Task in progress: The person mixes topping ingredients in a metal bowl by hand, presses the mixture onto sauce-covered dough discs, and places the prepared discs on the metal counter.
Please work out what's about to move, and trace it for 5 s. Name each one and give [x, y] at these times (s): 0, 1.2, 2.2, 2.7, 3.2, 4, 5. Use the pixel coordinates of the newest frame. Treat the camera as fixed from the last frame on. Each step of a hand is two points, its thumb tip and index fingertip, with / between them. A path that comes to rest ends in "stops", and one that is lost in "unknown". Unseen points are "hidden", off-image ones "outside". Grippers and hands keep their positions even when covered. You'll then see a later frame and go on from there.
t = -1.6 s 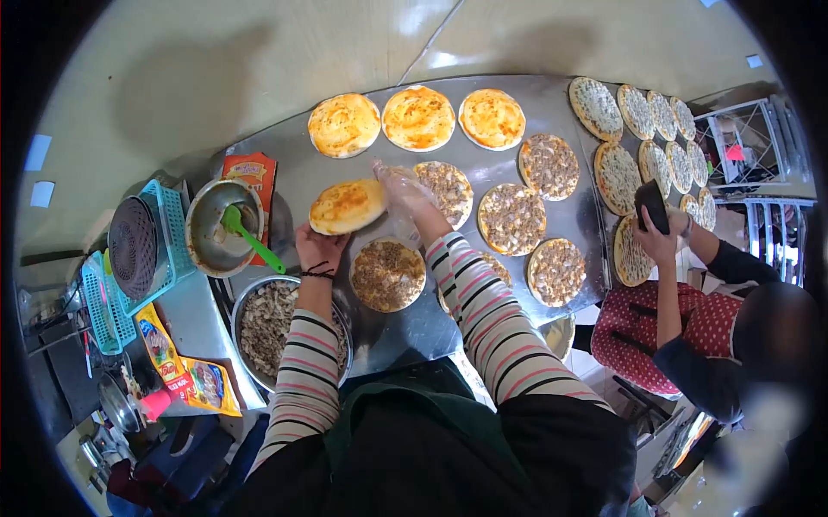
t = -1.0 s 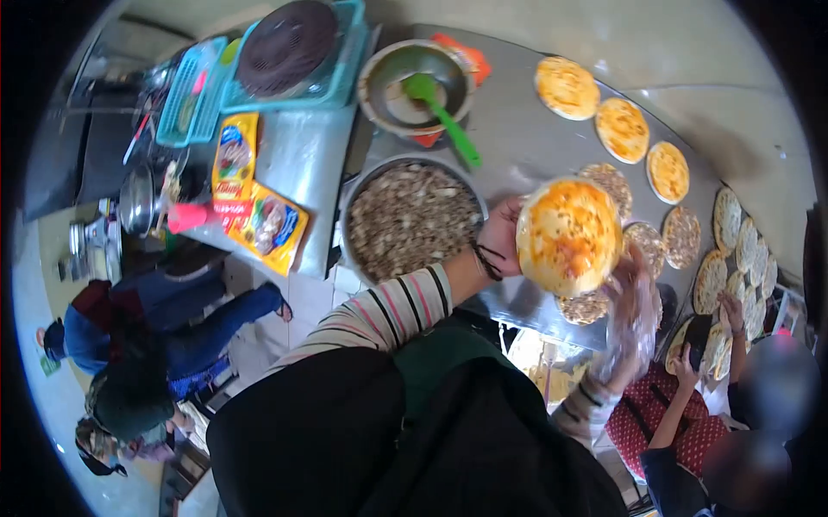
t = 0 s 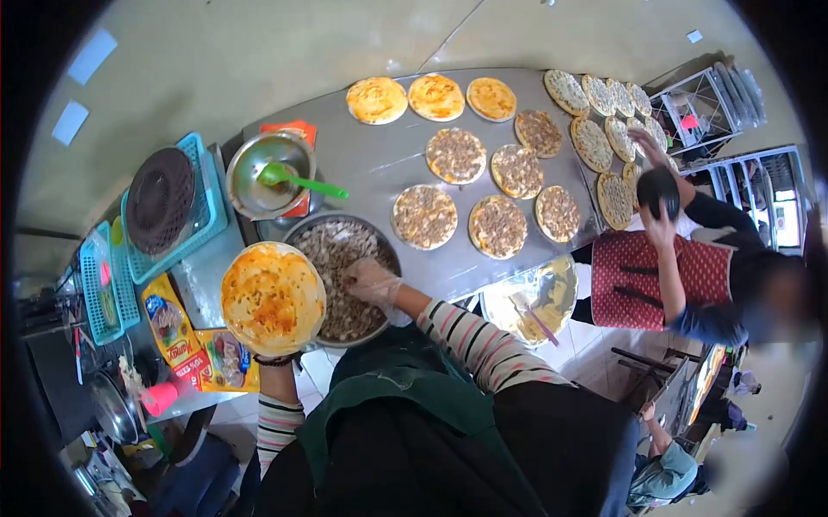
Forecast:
right hand: [352, 291]/[349, 286] [477, 147]/[474, 148] [422, 190]/[416, 185] [461, 194]/[463, 194] [333, 282]/[324, 261] [314, 300]/[300, 278] [314, 292]/[315, 274]

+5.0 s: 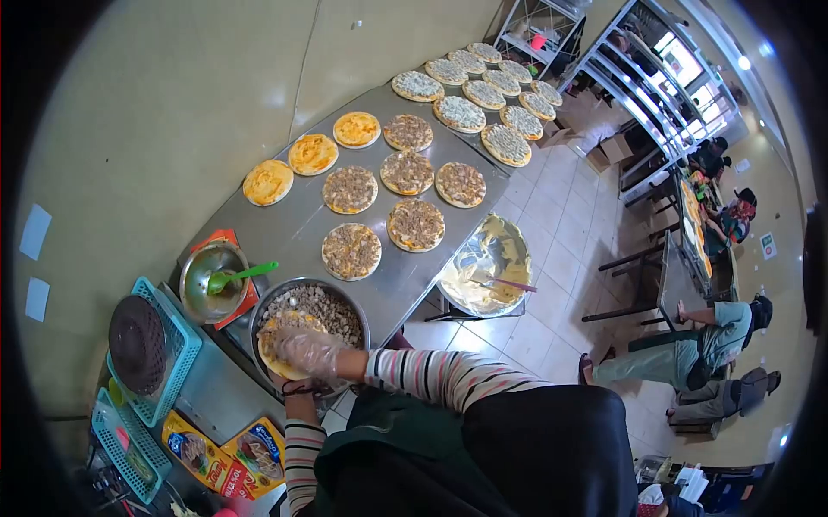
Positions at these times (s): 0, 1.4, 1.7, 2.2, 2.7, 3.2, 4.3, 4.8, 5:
sauce-covered dough disc: hidden [285, 345] [291, 346] [298, 344] [296, 337] [303, 349] [288, 344] [294, 348] [284, 347]
right hand: [289, 351]/[283, 338] [304, 353]/[292, 349] [282, 350]/[270, 342] [282, 340]/[274, 334] [288, 357]/[282, 352] [285, 325]/[279, 321] [283, 352]/[281, 346] [290, 323]/[286, 318] [300, 336]/[295, 332]

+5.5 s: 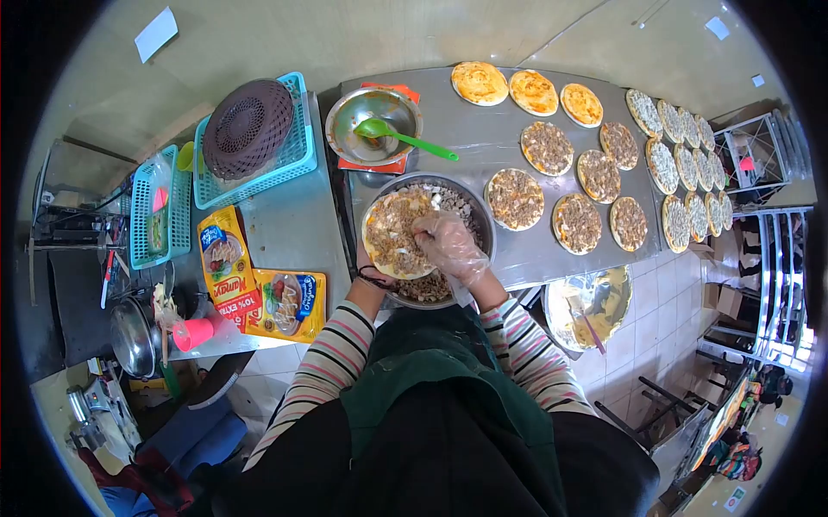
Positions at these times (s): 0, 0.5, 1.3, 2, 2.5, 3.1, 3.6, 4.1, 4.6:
sauce-covered dough disc: [402, 234] [439, 194] [486, 145] stops
sauce-covered dough disc: [479, 84] [479, 84] [479, 84] [476, 87] [514, 60] [347, 262] hidden hidden hidden
right hand: [427, 231]/[425, 224] [454, 232]/[446, 207] [509, 111]/[505, 120] [486, 54]/[489, 65] [559, 33]/[530, 53] [424, 263]/[436, 237] [429, 243]/[427, 237] [419, 245]/[414, 233] [416, 237]/[411, 228]

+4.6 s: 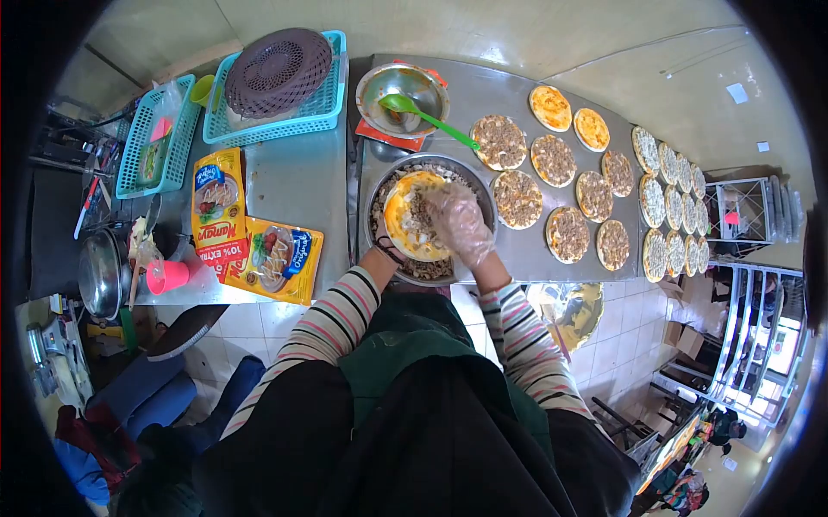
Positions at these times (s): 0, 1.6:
right hand: [433, 209]/[431, 200] [401, 217]/[399, 208]

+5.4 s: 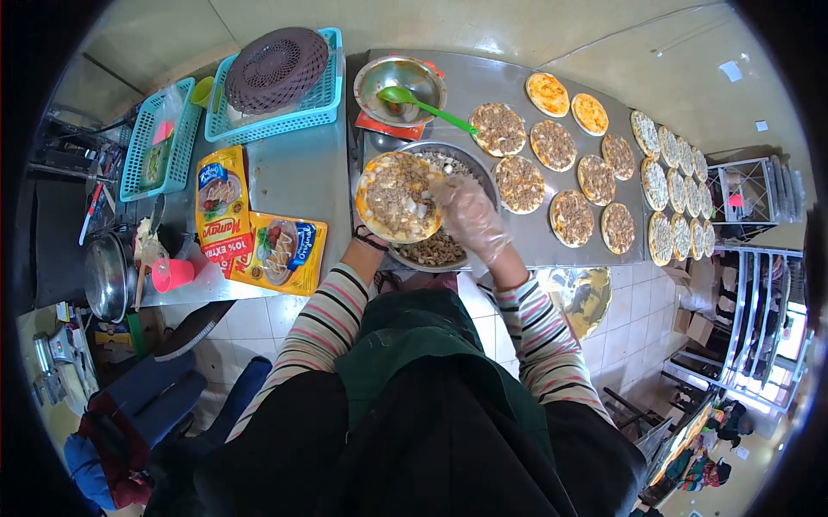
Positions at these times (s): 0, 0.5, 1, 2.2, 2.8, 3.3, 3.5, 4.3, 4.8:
sauce-covered dough disc: hidden hidden [411, 200] [403, 196] [400, 191] [401, 191] [406, 195] [366, 184] [495, 160]
right hand: [444, 203]/[435, 191] [443, 202]/[444, 194] [437, 177]/[438, 171] [454, 185]/[448, 177] [425, 214]/[424, 204] [440, 188]/[437, 179] [444, 170]/[437, 161] [454, 207]/[450, 188] [601, 159]/[560, 149]

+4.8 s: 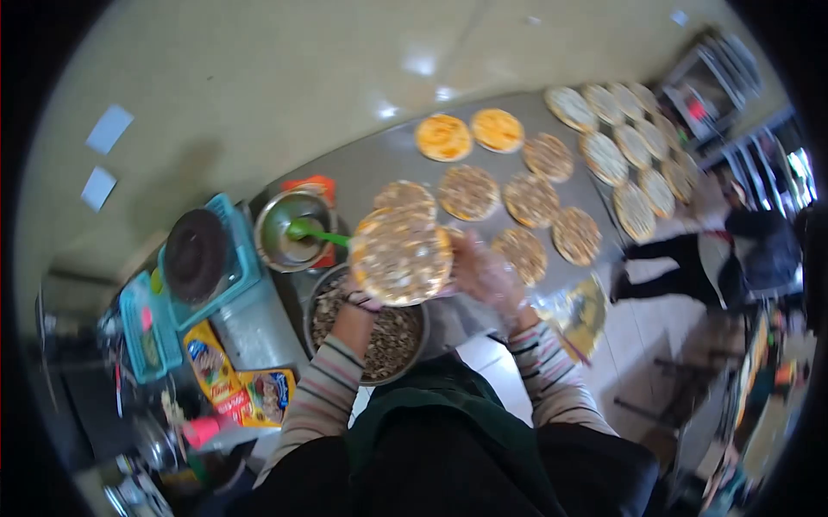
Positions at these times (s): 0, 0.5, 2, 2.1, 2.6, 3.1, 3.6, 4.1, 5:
sauce-covered dough disc: [401, 256] [380, 161] [369, 163] stops
sauce-covered dough disc: [444, 137] [444, 137] [436, 131] [434, 129] [340, 178] [294, 319] [264, 359] [313, 347] [348, 328]
left hand: [363, 241]/[387, 236] [329, 142]/[362, 159] [411, 124]/[421, 122] [408, 121]/[417, 118] [288, 193]/[312, 159] [251, 333]/[265, 300] [233, 369]/[244, 347] [276, 343]/[292, 329] [316, 317]/[336, 304]
right hand: [473, 231]/[431, 238] [414, 120]/[395, 139] [463, 117]/[460, 134] [466, 115]/[455, 133] [427, 173]/[420, 174] [416, 176]/[416, 174] [375, 334]/[366, 299] [366, 325]/[365, 323] [350, 350]/[340, 345]

